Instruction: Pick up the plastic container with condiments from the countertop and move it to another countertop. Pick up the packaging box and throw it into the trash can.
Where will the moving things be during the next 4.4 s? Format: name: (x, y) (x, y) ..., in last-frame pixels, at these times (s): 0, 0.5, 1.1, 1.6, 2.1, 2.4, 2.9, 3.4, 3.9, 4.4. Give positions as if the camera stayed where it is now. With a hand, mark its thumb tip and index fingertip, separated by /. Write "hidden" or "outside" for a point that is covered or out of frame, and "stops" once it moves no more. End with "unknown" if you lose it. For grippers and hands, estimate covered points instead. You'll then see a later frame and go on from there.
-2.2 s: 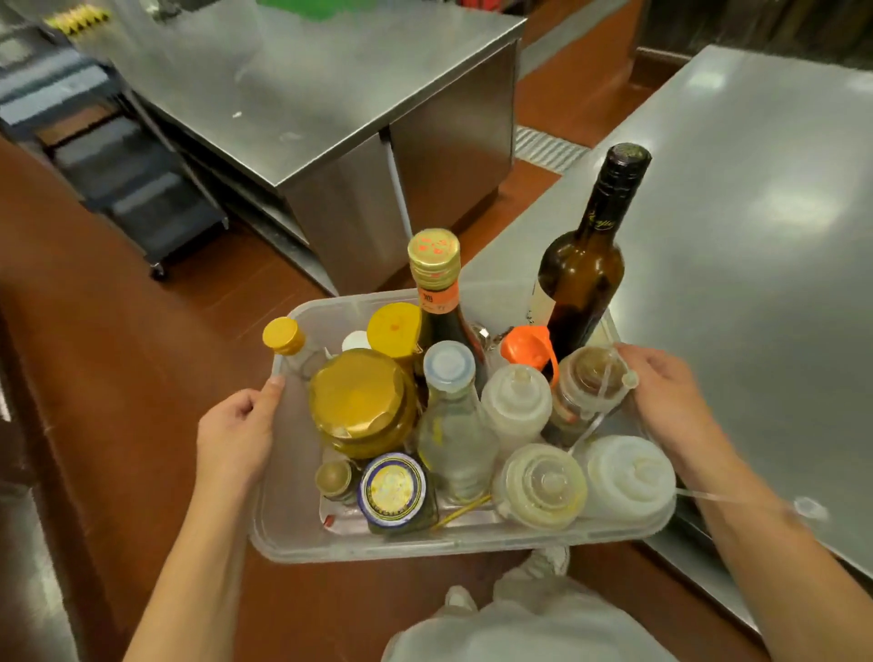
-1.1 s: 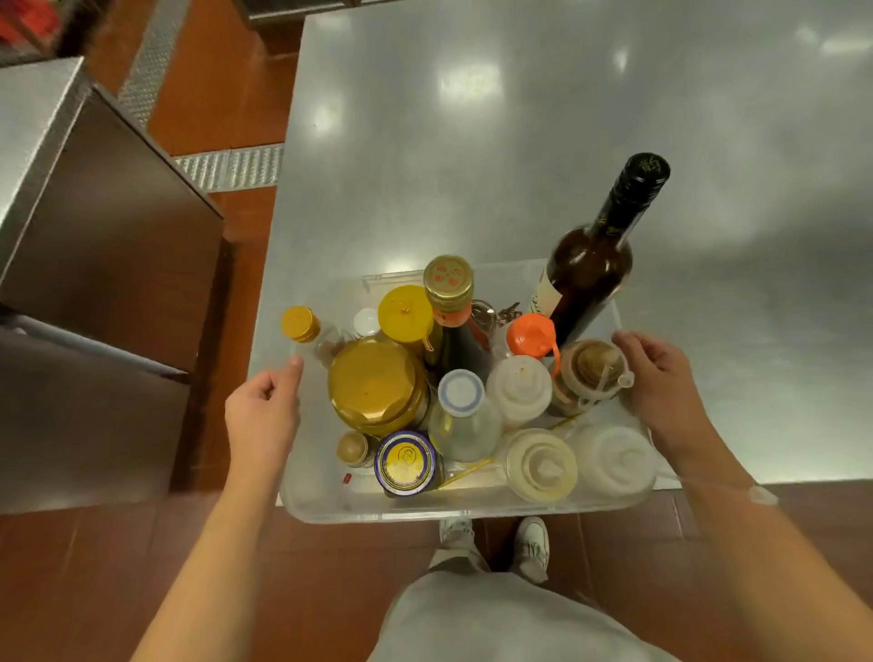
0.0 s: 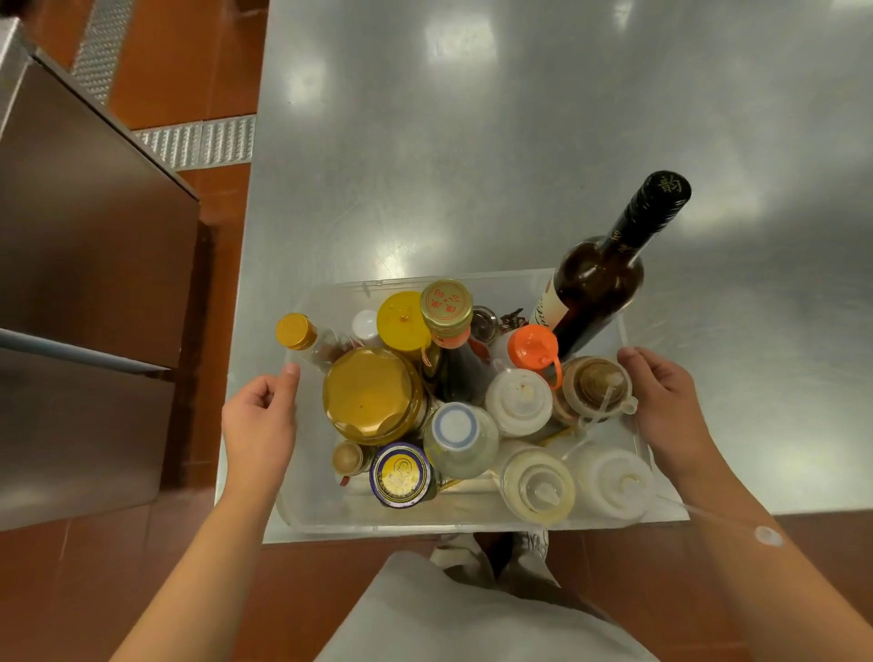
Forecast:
clear plastic container of condiment bottles: (461, 407) (461, 407) (463, 410) (461, 412) (470, 435) stops
left hand: (292, 360)/(289, 408) (290, 364)/(289, 409) (288, 383)/(287, 416) (260, 439)/(278, 432) (231, 519)/(255, 493) (240, 523)/(262, 490) (206, 569)/(255, 522) unknown
right hand: (619, 346)/(608, 381) (620, 344)/(595, 370) (633, 371)/(617, 390) (638, 406)/(630, 416) (671, 446)/(642, 457) (683, 484)/(650, 471) (685, 619)/(631, 587) unknown

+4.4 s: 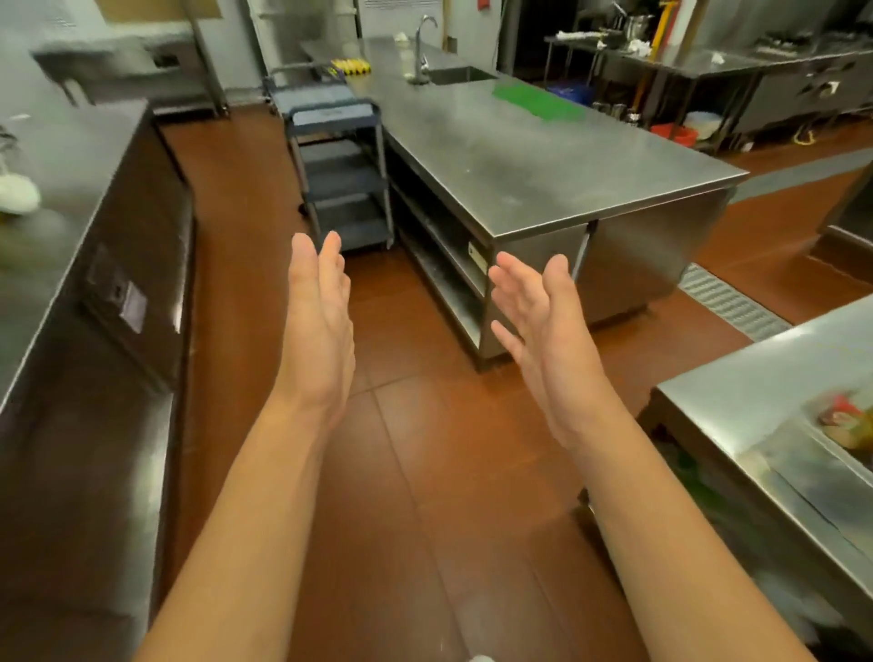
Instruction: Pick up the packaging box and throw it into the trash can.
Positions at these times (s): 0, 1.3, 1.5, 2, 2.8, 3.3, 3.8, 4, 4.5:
left hand: (302, 240)/(338, 230) outside outside outside outside outside outside outside outside
right hand: (552, 250)/(495, 248) (96, 143)/(47, 160) (82, 141)/(39, 155) (9, 125)/outside (49, 70)/(41, 74) (18, 52)/(14, 58) outside (4, 37)/outside (41, 52)/(33, 59)

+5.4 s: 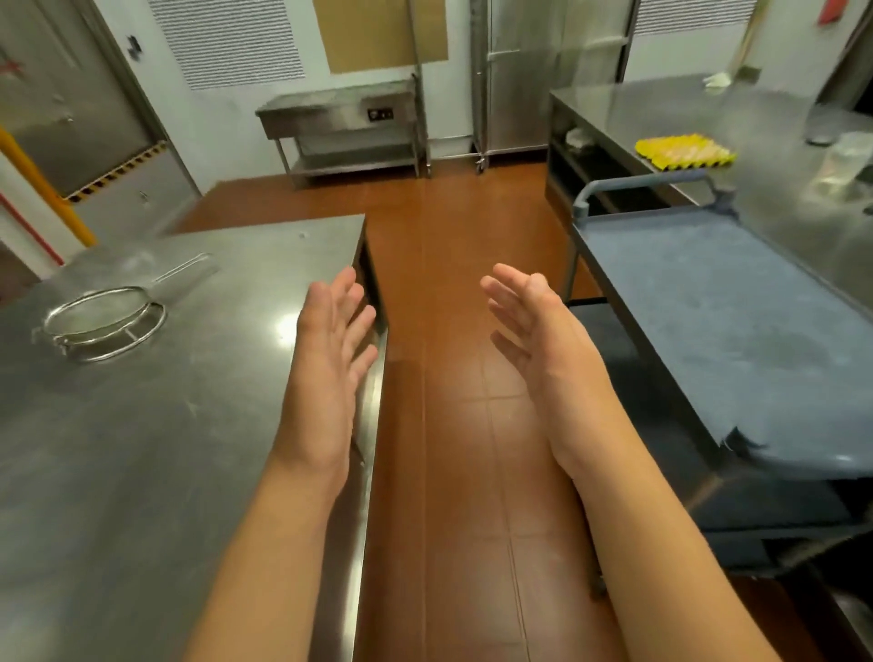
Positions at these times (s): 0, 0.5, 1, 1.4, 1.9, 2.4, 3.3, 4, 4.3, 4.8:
left hand: (323, 287)/(359, 261) (312, 192)/(331, 191) (369, 131)/(380, 141) (375, 84)/(378, 94) (365, 87)/(373, 94) (383, 77)/(388, 84) (323, 70)/(323, 77) (270, 76)/(263, 84) (232, 83)/(223, 90) (184, 90)/(177, 98)
right hand: (527, 278)/(492, 261) (434, 174)/(425, 183) (449, 137)/(443, 150) (444, 88)/(436, 98) (420, 79)/(419, 86) (424, 71)/(424, 81) (354, 65)/(347, 75) (288, 71)/(279, 83) (249, 75)/(239, 88) (206, 78)/(196, 94)

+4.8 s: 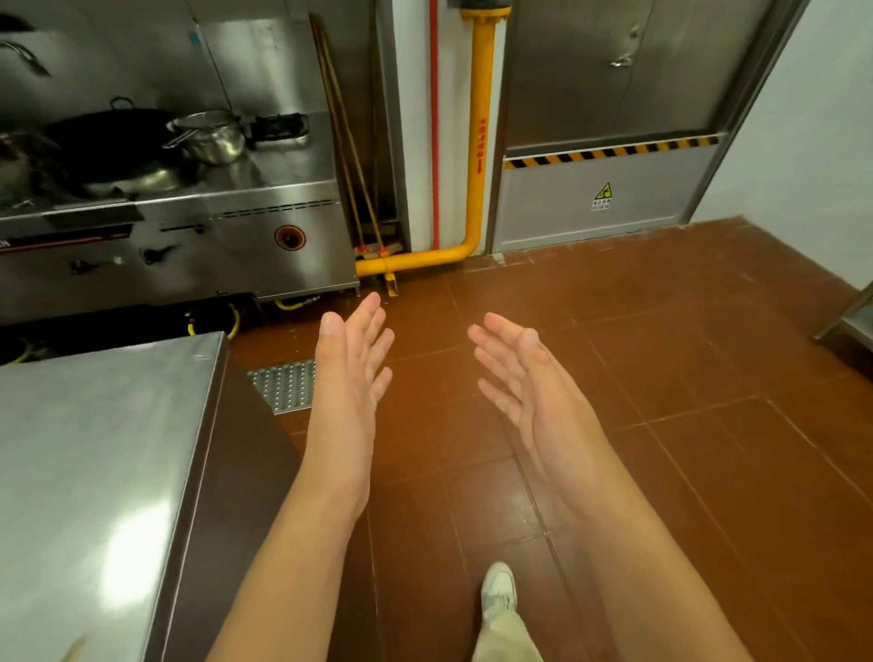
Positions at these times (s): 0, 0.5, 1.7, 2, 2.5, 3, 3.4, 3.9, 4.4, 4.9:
left hand: (338, 322)/(378, 289) (303, 180)/(319, 178) (204, 97)/(207, 112) (134, 92)/(136, 106) (38, 91)/(43, 99) outside outside outside outside outside
right hand: (528, 323)/(480, 306) (426, 170)/(396, 176) (265, 80)/(249, 97) (196, 67)/(180, 93) (97, 64)/(84, 88) outside outside outside outside outside

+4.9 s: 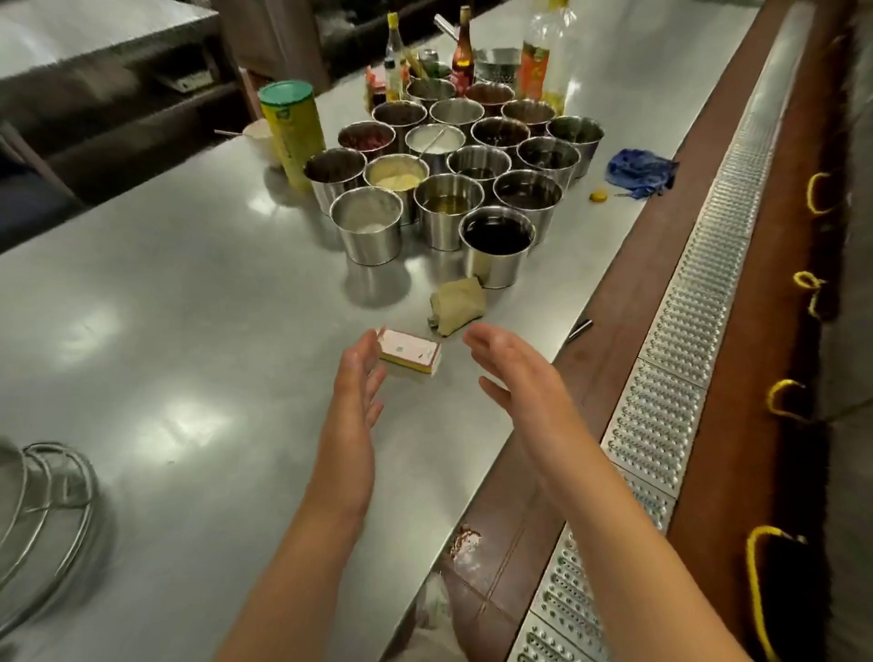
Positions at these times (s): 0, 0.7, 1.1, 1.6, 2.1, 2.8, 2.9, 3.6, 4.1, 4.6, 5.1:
small yellow and red packaging box: (408, 351) (400, 346) (395, 358) (329, 375) (74, 618) hidden hidden hidden hidden hidden hidden
left hand: (350, 353)/(378, 323) (350, 295)/(353, 301) (344, 333)/(348, 336) (301, 374)/(294, 382) outside unknown
right hand: (484, 328)/(463, 320) (404, 326)/(400, 312) (409, 365)/(397, 330) (350, 378)/(327, 340) (110, 646)/(23, 578) unknown

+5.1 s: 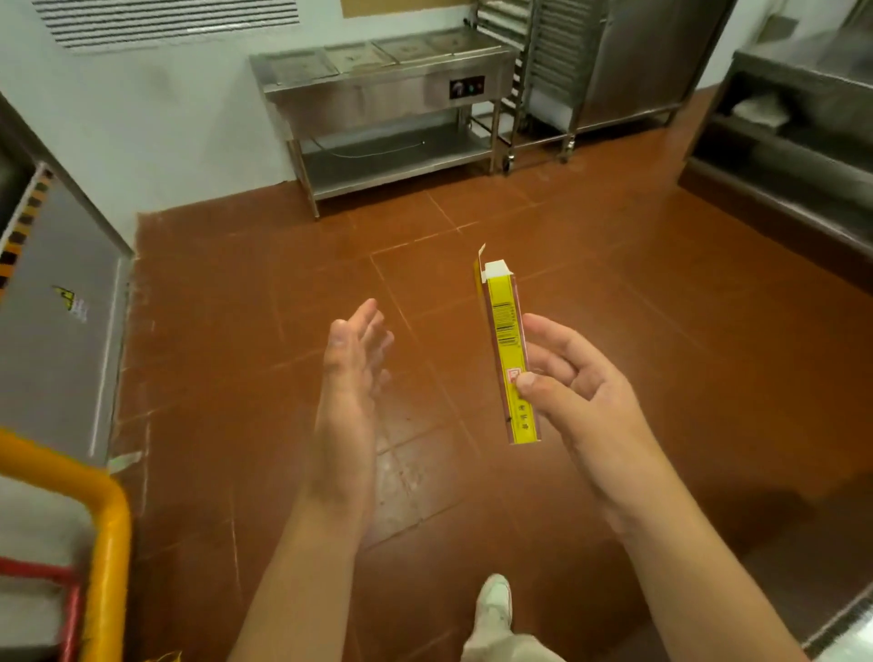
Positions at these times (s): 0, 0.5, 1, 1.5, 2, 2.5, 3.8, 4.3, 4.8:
small yellow and red packaging box: (507, 354) (487, 158) (496, 52) (583, 7) outside outside outside outside outside
left hand: (342, 323)/(377, 293) (382, 103)/(395, 109) (411, 18)/(426, 26) outside outside outside outside outside outside
right hand: (513, 377)/(522, 319) (490, 174)/(497, 139) (499, 64)/(504, 40) (580, 13)/outside outside outside outside outside outside

